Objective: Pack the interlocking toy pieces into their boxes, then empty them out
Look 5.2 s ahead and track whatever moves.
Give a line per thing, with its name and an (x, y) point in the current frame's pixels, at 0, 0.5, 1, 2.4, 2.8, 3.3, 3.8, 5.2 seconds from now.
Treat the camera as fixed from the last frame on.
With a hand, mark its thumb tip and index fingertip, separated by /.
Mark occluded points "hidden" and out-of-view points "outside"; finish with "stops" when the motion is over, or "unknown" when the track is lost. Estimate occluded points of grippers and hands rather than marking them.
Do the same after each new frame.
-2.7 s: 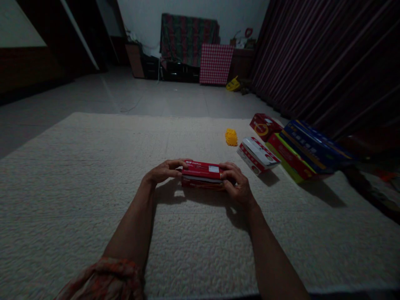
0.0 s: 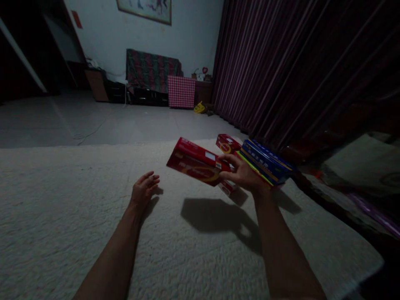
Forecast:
red cardboard box: (197, 163) (217, 141) (217, 146) (219, 150) stops
white and red cardboard box: (229, 188) (229, 188) (229, 188) (225, 178) (179, 218) (161, 229) (160, 231) (173, 230)
left hand: (155, 177)/(153, 173) (162, 178)/(159, 175) (162, 179)/(160, 176) (172, 201)/(172, 192) (160, 200)/(158, 186) (143, 218)/(149, 200) (147, 223)/(154, 207) (144, 208)/(146, 188)
right hand: (219, 173)/(217, 160) (221, 144)/(225, 141) (218, 147)/(225, 146) (224, 179)/(229, 164) (191, 222)/(182, 192) (176, 233)/(164, 203) (166, 242)/(166, 203) (190, 212)/(188, 200)

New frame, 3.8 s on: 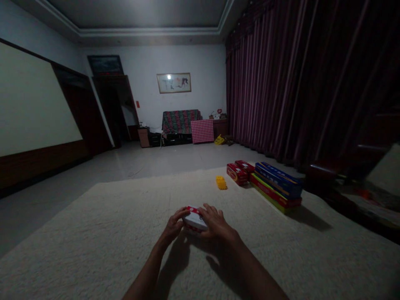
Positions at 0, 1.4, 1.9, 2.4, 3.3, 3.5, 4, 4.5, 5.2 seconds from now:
white and red cardboard box: (195, 221) (202, 223) (198, 220) (196, 218) (196, 214) stops
left hand: (186, 223)/(189, 213) (184, 212)/(183, 201) (187, 202)/(185, 204) (184, 202)/(180, 200) (181, 206)/(182, 199) (178, 204)/(180, 197) (179, 206)/(179, 198) (181, 206)/(183, 197) unknown
right hand: (199, 237)/(197, 211) (213, 215)/(212, 208) (206, 202)/(211, 196) (207, 211)/(207, 197) (214, 204)/(208, 200) (215, 204)/(210, 199) (213, 201)/(212, 194) (214, 203)/(207, 194) (214, 200)/(208, 198)

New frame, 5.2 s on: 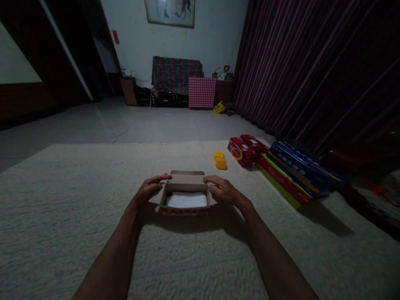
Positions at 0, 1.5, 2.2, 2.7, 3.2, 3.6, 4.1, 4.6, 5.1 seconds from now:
solid yellow interlocking tile: hidden (221, 162) (226, 174) (225, 172) (225, 169) (224, 166) (197, 191) (198, 197) (197, 201)
right hand: (211, 187)/(202, 183) (222, 168)/(222, 159) (232, 167)/(228, 167) unknown

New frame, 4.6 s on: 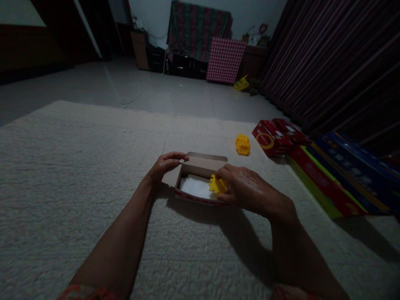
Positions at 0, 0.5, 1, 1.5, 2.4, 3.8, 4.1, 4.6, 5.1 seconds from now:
yellow interlocking square frame: hidden hidden hidden (243, 147) (243, 160) (250, 157) (225, 166) (194, 180) (194, 186)
right hand: (220, 194)/(218, 184) (224, 193)/(221, 185) (258, 148)/(255, 141) (240, 153)/(245, 142) (249, 162)/(246, 156) (247, 161)/(247, 154) (230, 176)/(228, 163) (196, 190)/(193, 177) (203, 187)/(198, 180)

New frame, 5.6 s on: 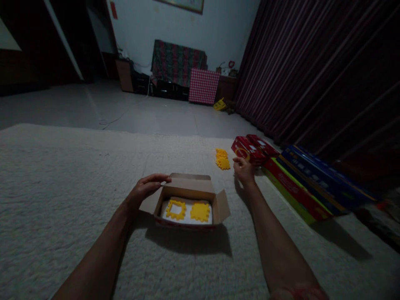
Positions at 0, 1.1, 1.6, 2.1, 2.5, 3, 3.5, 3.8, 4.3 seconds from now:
solid yellow interlocking tile: (224, 163) (224, 163) (225, 170) (226, 178) (190, 193) (197, 208) (186, 208) (175, 208) (174, 209)
right hand: (235, 162)/(231, 159) (220, 165)/(226, 158) unknown

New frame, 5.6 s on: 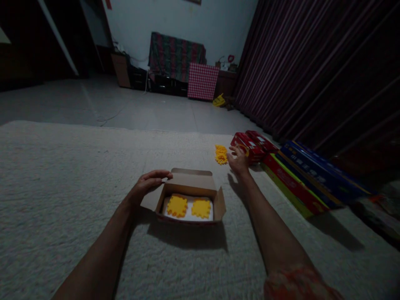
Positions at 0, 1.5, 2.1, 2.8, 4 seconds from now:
stack of yellow interlocking pieces: (221, 154) (218, 150) (222, 168) (225, 182) (229, 184)
right hand: (228, 153)/(227, 148) (216, 153)/(220, 148) (220, 171)/(221, 165) (222, 181)/(224, 177) (225, 177)/(231, 176)

